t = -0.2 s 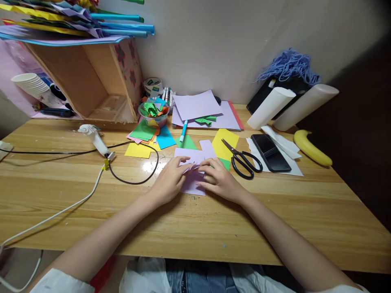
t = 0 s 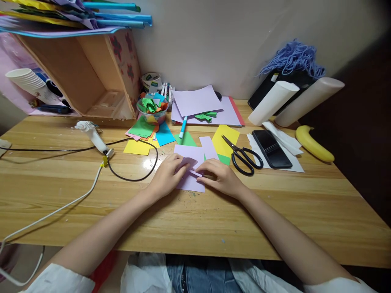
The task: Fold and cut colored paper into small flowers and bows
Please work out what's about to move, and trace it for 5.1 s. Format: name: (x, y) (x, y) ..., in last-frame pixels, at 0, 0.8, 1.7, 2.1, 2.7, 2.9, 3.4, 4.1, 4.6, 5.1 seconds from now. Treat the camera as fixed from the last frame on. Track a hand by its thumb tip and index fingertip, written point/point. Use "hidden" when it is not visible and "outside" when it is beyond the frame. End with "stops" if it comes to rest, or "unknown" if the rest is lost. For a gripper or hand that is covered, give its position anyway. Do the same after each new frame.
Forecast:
left hand: (187, 166)/(191, 168) (195, 179)/(193, 180) (196, 174)/(189, 179) (197, 175)/(189, 179) (195, 173)/(188, 178) (195, 173)/(187, 178) (194, 173)/(188, 177) (194, 173)/(190, 174) (191, 174)/(189, 175) (190, 174)/(189, 176)
right hand: (200, 180)/(197, 173) (198, 177)/(195, 177) (202, 172)/(203, 172) (202, 172)/(204, 171) (202, 171)/(204, 172) (202, 172)/(205, 172) (203, 171)/(206, 171) (205, 169)/(207, 170) (204, 171)/(205, 171) (204, 177)/(200, 179)

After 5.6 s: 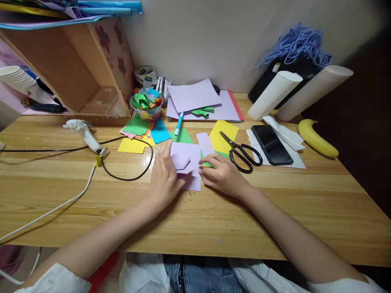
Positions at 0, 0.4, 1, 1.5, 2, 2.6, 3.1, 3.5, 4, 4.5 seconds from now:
folded lilac origami paper: (183, 165) (184, 167) (192, 180) (194, 158) (192, 164) (189, 164) (186, 162) stops
left hand: (188, 170)/(175, 143) (187, 173)/(182, 151) (179, 178)/(194, 179) (188, 165)/(183, 156) (186, 168)/(181, 176) (184, 173)/(182, 174) (186, 176)/(182, 178) (185, 174)/(180, 178) (185, 174)/(178, 176) (184, 174)/(181, 173)
right hand: (204, 173)/(203, 176) (203, 173)/(200, 175) (202, 172)/(199, 173) (202, 170)/(201, 168) (196, 182)/(190, 178) (191, 176)/(189, 176) (190, 173)/(189, 173) stops

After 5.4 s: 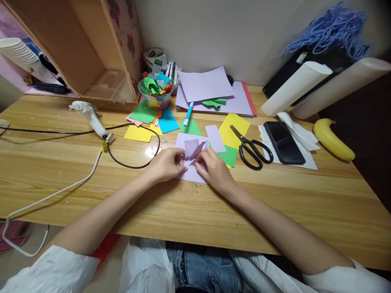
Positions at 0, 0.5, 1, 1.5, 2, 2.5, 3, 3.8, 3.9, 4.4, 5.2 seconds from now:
folded lilac origami paper: (194, 152) (194, 152) (195, 153) (195, 153) (196, 151) (204, 154) (201, 157) (199, 155) (199, 156) (199, 159) (200, 159)
left hand: (187, 169)/(182, 167) (194, 164)/(183, 167) (193, 163)/(185, 165) (193, 167)/(183, 165) (194, 166)/(187, 163) (187, 158)/(198, 152) (194, 156)/(194, 163) (193, 154)/(187, 165) (195, 155)/(190, 164) (198, 155)/(193, 168) (199, 160)/(196, 172)
right hand: (197, 163)/(196, 164) (198, 163)/(195, 164) (201, 170)/(197, 171) (201, 167)/(198, 169) (206, 164)/(200, 166) (221, 145)/(204, 159) (206, 156)/(204, 163) (206, 158)/(209, 156) (206, 158)/(208, 158) (205, 159)/(209, 160) (208, 156)/(215, 156)

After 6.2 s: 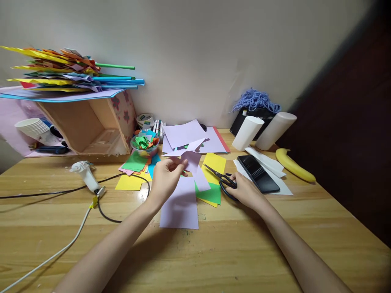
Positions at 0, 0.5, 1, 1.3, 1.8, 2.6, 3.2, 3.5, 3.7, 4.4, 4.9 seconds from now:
folded lilac origami paper: (188, 156) (188, 156) (192, 160) (192, 160) (190, 158) (193, 164) (198, 166) (197, 167) (198, 167) (202, 171) (214, 183)
black scissors: (224, 180) (207, 201) (210, 199) (210, 199) (208, 198) (208, 199) (208, 197) (208, 197) (208, 197) (234, 180) (237, 178)
left hand: (189, 161)/(186, 167) (187, 162)/(187, 166) (191, 166)/(191, 171) (192, 165)/(190, 171) (192, 164)/(189, 171) (194, 168)/(190, 177) (197, 171)/(193, 180) (198, 170)/(194, 179) (198, 170)/(194, 178) (197, 176)/(200, 180) (215, 187)/(209, 189)
right hand: (225, 186)/(229, 183) (219, 204)/(198, 210) (218, 199)/(198, 209) (219, 200)/(200, 209) (209, 204)/(204, 209) (205, 204)/(204, 209) (204, 203)/(203, 207) (201, 201)/(205, 206) (204, 204)/(203, 207) (226, 177)/(225, 168) (213, 182)/(210, 178)

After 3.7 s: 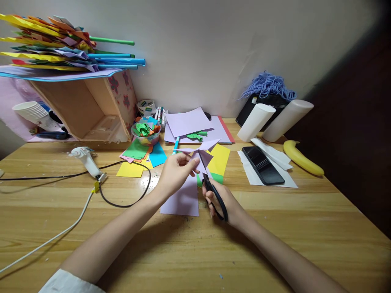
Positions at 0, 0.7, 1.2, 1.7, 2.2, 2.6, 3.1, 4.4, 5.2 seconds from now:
folded lilac origami paper: (200, 155) (204, 159) (217, 172) (212, 172) (214, 177) (211, 173) (208, 171) (194, 159) (208, 176)
black scissors: (210, 186) (238, 169) (242, 167) (242, 167) (242, 167) (242, 167) (242, 167) (230, 167) (265, 167)
left hand: (201, 157)/(196, 166) (200, 163)/(203, 168) (218, 175)/(211, 178) (211, 167)/(213, 167) (216, 174)/(218, 181) (214, 173)/(214, 178) (214, 171)/(211, 175) (198, 156)/(195, 156) (211, 177)/(207, 180)
right hand: (205, 192)/(204, 195) (229, 166)/(229, 158) (215, 171)/(212, 167) (219, 173)/(217, 170) (225, 181)/(214, 175) (227, 178)/(220, 174) (218, 173)/(220, 177) (230, 176)/(232, 174) (220, 177)/(235, 176)

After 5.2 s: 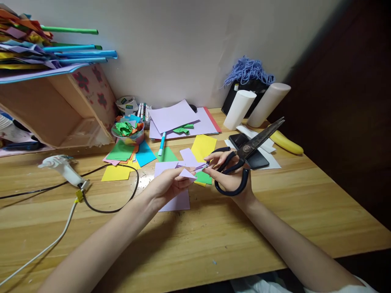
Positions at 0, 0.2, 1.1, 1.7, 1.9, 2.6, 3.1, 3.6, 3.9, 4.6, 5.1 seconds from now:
folded lilac origami paper: (192, 170) (195, 174) (186, 163) (191, 169) (192, 170) (194, 171) (199, 165) (196, 164) (195, 165) (198, 170) (193, 166)
black scissors: (244, 154) (233, 163) (216, 162) stops
left hand: (195, 171)/(192, 174) (199, 177)/(196, 177) (191, 161)/(191, 167) (200, 167)/(198, 172) (201, 167)/(199, 172) (200, 166)/(199, 171) (202, 175)/(201, 172) (199, 171)/(198, 164) (200, 170)/(198, 165) (185, 151)/(195, 164) (194, 164)/(193, 173)
right hand: (204, 169)/(219, 166) (205, 171)/(217, 171) (212, 158)/(210, 156) (204, 163)/(207, 161) (205, 164)/(207, 160) (206, 164)/(208, 163) (211, 160)/(214, 160) (210, 160)/(214, 160) (209, 160)/(214, 157) (220, 176)/(210, 179) (216, 166)/(212, 158)

